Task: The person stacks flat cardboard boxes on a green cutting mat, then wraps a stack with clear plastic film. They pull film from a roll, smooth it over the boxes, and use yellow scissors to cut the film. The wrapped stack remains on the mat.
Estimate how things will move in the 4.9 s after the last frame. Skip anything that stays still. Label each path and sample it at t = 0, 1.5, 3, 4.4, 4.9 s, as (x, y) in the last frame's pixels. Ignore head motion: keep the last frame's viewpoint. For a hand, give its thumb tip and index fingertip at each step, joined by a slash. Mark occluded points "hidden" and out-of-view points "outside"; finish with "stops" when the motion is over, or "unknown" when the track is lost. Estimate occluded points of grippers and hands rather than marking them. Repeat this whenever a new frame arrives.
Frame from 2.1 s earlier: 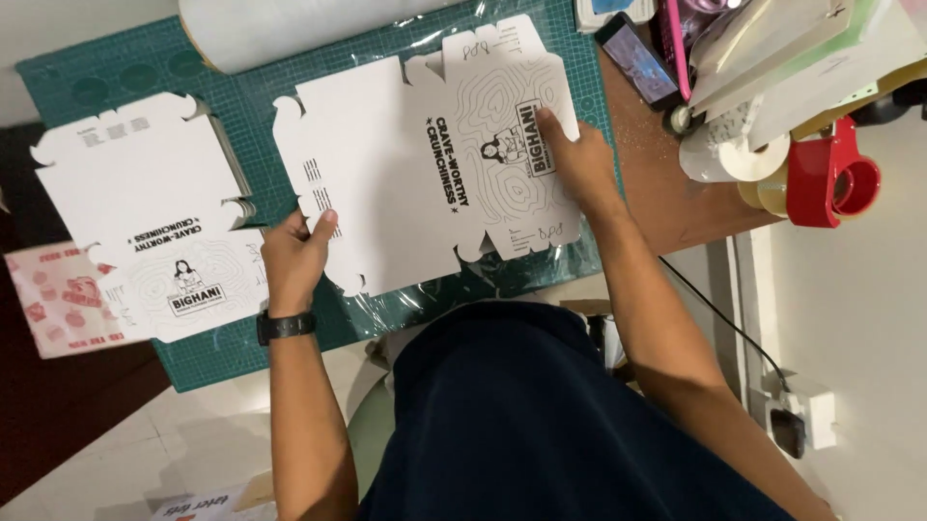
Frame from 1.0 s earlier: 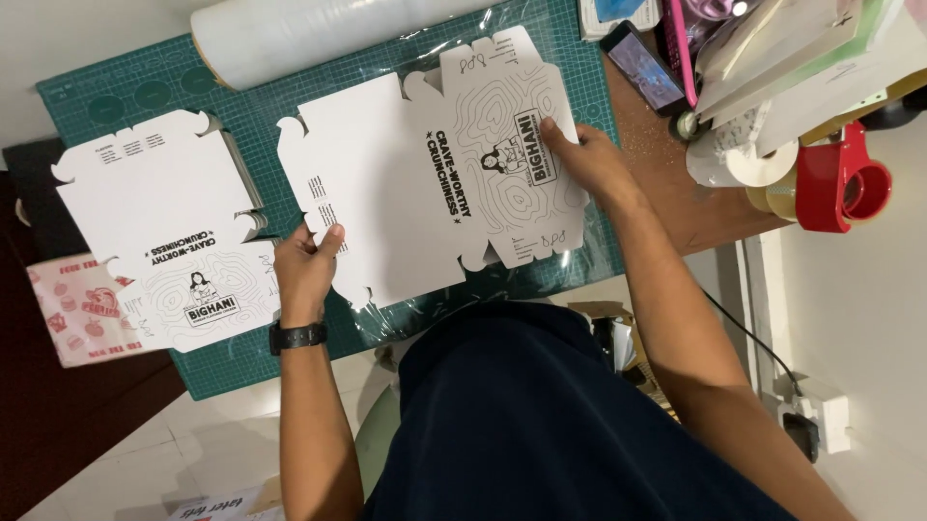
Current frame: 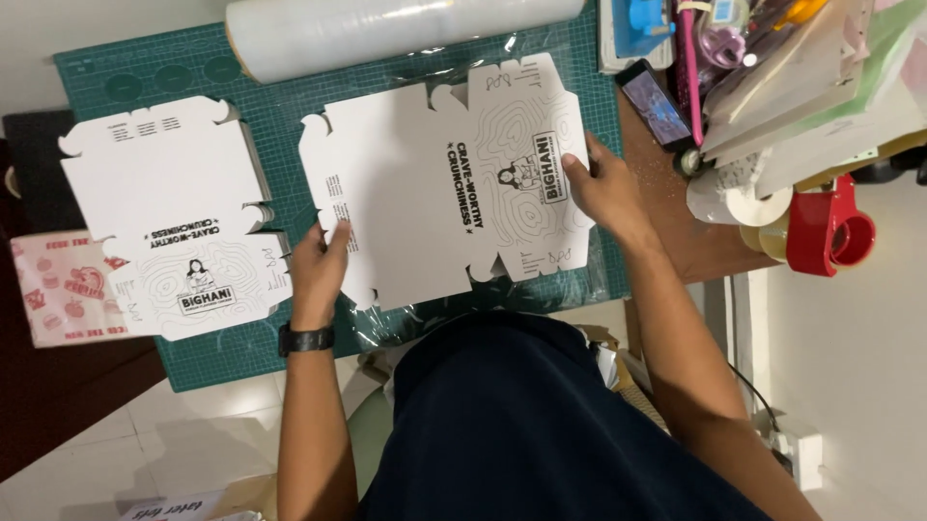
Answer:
left hand: (352, 224)/(340, 228) (318, 202)/(315, 202) (141, 342)/(129, 346) (122, 301)/(135, 304) (124, 297)/(133, 299)
right hand: (562, 158)/(579, 136) (556, 129)/(569, 148) (331, 310)/(325, 311) (230, 268)/(275, 262) (251, 256)/(299, 255)

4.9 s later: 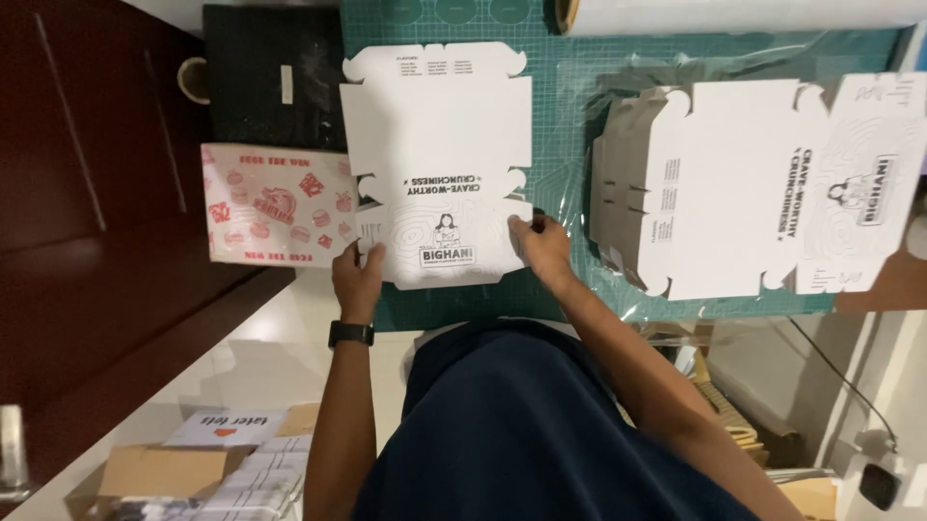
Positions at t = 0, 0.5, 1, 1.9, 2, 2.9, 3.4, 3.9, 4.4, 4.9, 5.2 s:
stack of flat white printed boxes: (439, 165) (442, 168) (441, 173) (461, 285) (469, 301) (519, 326) (519, 319) (512, 313) (511, 315) (507, 311) (509, 304)
left hand: (382, 237)/(366, 237) (398, 224)/(371, 227) (410, 276)/(356, 251) (377, 367)/(347, 326) (370, 369)/(347, 327) (421, 311)/(378, 256) (423, 305)/(363, 241) (414, 296)/(363, 240) (411, 294)/(365, 238) (405, 283)/(374, 233) (408, 289)/(370, 229)
right hand: (509, 216)/(532, 220) (512, 216)/(530, 221) (520, 210)/(542, 187) (558, 257)/(557, 196) (573, 281)/(572, 228) (612, 349)/(659, 322) (596, 343)/(664, 306) (594, 338)/(649, 311) (581, 339)/(647, 313) (583, 337)/(629, 316) (575, 330)/(611, 305)

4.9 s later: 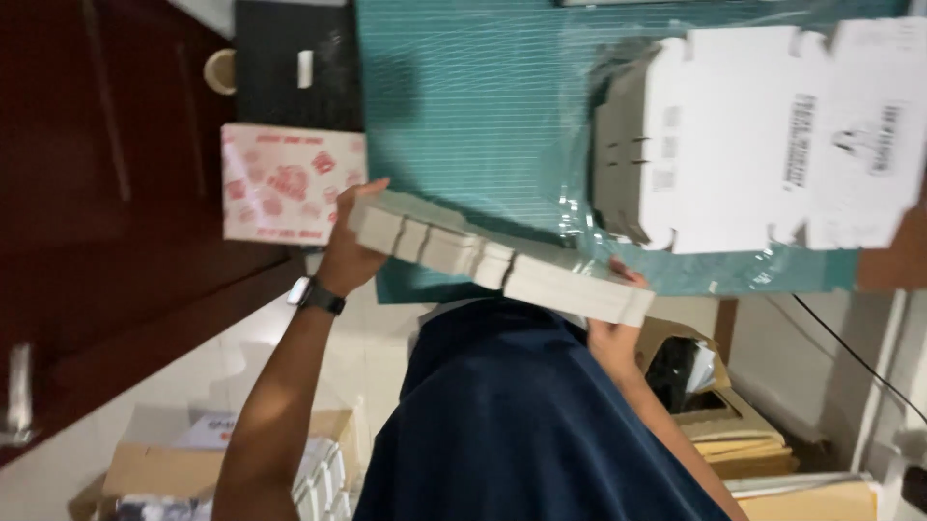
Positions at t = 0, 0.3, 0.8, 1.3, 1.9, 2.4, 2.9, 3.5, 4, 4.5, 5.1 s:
stack of flat white printed boxes: (501, 262) (501, 258) (504, 260) (508, 275) (748, 158) (721, 149) (741, 146) (737, 142) (728, 143) (725, 147) (741, 139)
left hand: (400, 237)/(368, 180) (402, 243)/(365, 180) (400, 243)/(378, 199) (425, 298)/(386, 249) (733, 158)/(668, 132) (709, 139)/(653, 137) (715, 137)/(655, 148) (698, 147)/(648, 157) (678, 149)/(640, 161) (666, 151)/(636, 163) (684, 146)/(654, 174)
right hand: (581, 295)/(627, 270) (573, 291)/(609, 263) (583, 285)/(608, 263) (671, 315)/(695, 289) outside (925, 104)/(909, 109) outside outside outside outside/(921, 123) outside/(922, 150)

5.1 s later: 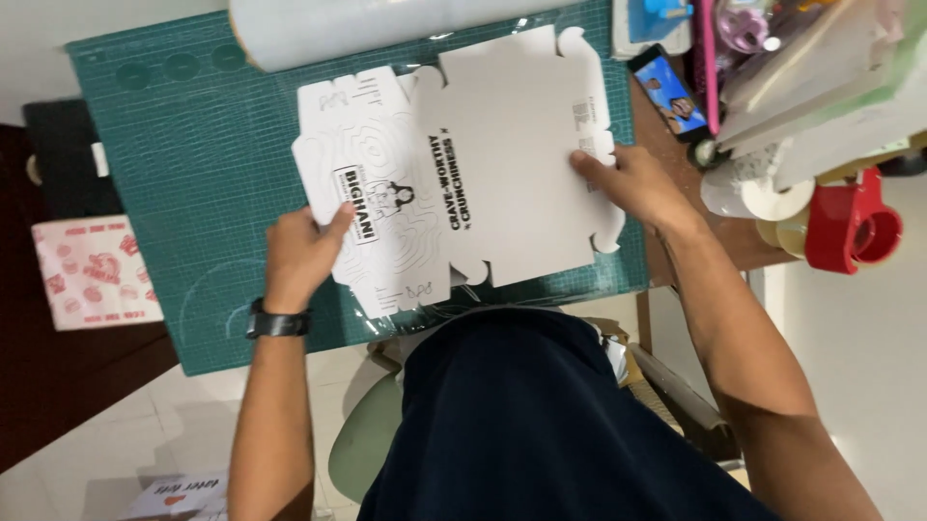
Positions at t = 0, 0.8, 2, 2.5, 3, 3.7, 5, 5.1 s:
stack of flat white printed boxes: (459, 174) (457, 178) (458, 176) (468, 166) (470, 174) (477, 188) stops
left hand: (343, 206)/(337, 233) (330, 234)/(333, 260) (321, 167)/(307, 207) (295, 178)/(340, 160) (300, 188)/(346, 172) (360, 320)/(370, 312) (403, 359)/(403, 357) (399, 362)/(397, 361)
right hand: (565, 154)/(577, 172) (604, 160)/(604, 191) (580, 90)/(593, 134) (609, 108)/(562, 127) (612, 123)/(558, 133) (652, 247)/(611, 255) (615, 324)/(615, 325) (619, 325)/(620, 326)

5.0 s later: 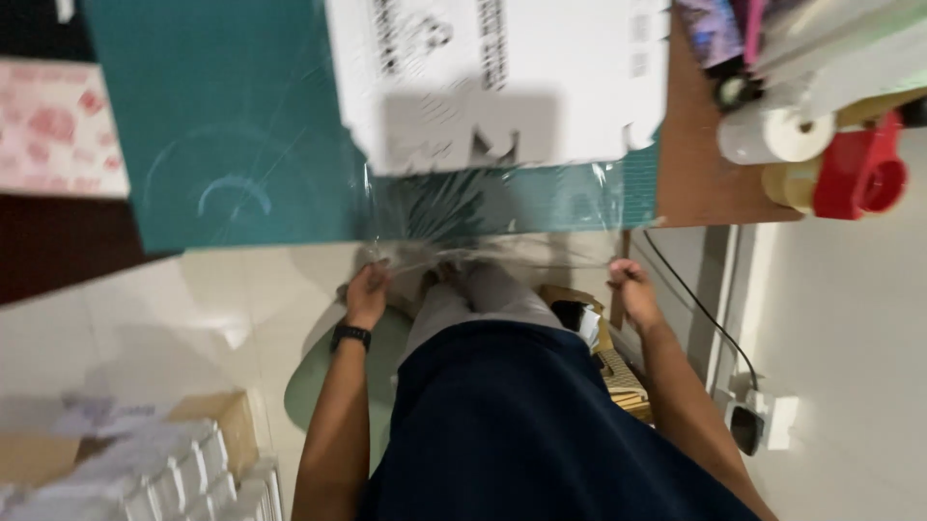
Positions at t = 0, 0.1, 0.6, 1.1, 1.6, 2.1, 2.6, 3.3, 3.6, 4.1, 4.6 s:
sheet of clear plastic film: (495, 224) (494, 225) (499, 249) (501, 255) (507, 280) (526, 312) (527, 349) (531, 342) (525, 343) (518, 338) (552, 316)
left hand: (388, 273)/(388, 271) (383, 276)/(381, 275) (362, 277)/(366, 279) (409, 335)/(408, 335) (427, 347)/(418, 343) (440, 386)/(424, 374) (477, 429)/(441, 397) (447, 413)/(448, 413) (410, 410)/(415, 410) (399, 392)/(401, 387) (433, 348)/(423, 343)
right hand: (610, 263)/(610, 265) (615, 264)/(616, 265) (640, 261)/(639, 263) (593, 327)/(595, 337) (628, 338)/(611, 347) (639, 375)/(621, 386) (673, 399)/(653, 427) (659, 397)/(642, 424) stops

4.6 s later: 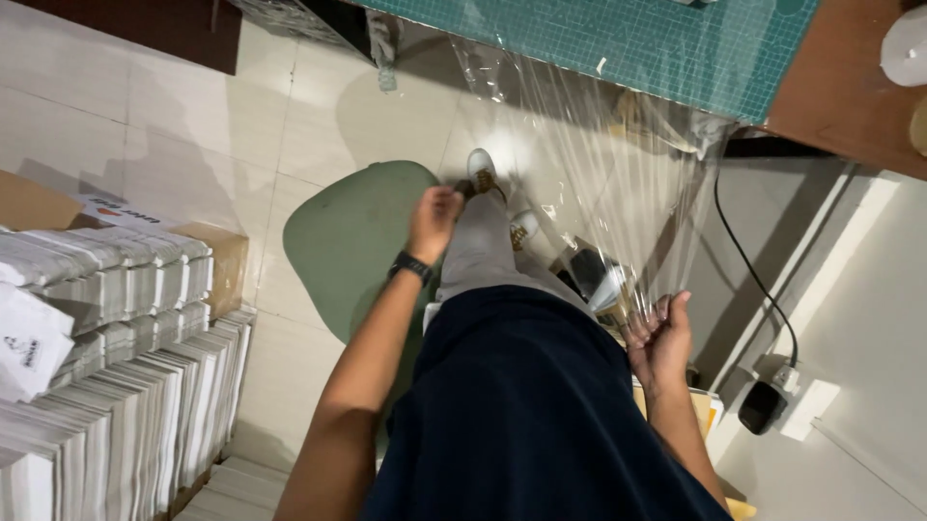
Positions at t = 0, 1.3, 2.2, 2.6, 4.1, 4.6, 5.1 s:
sheet of clear plastic film: (608, 166) (572, 183) (548, 183) (582, 178) outside outside outside
left hand: (457, 195)/(448, 190) (443, 220)/(441, 222) (360, 230)/(365, 228) (321, 173)/(312, 156) outside outside outside
right hand: (691, 290)/(663, 320) (696, 292)/(679, 320) (692, 315)/(682, 319) (790, 318)/(835, 315) outside outside outside

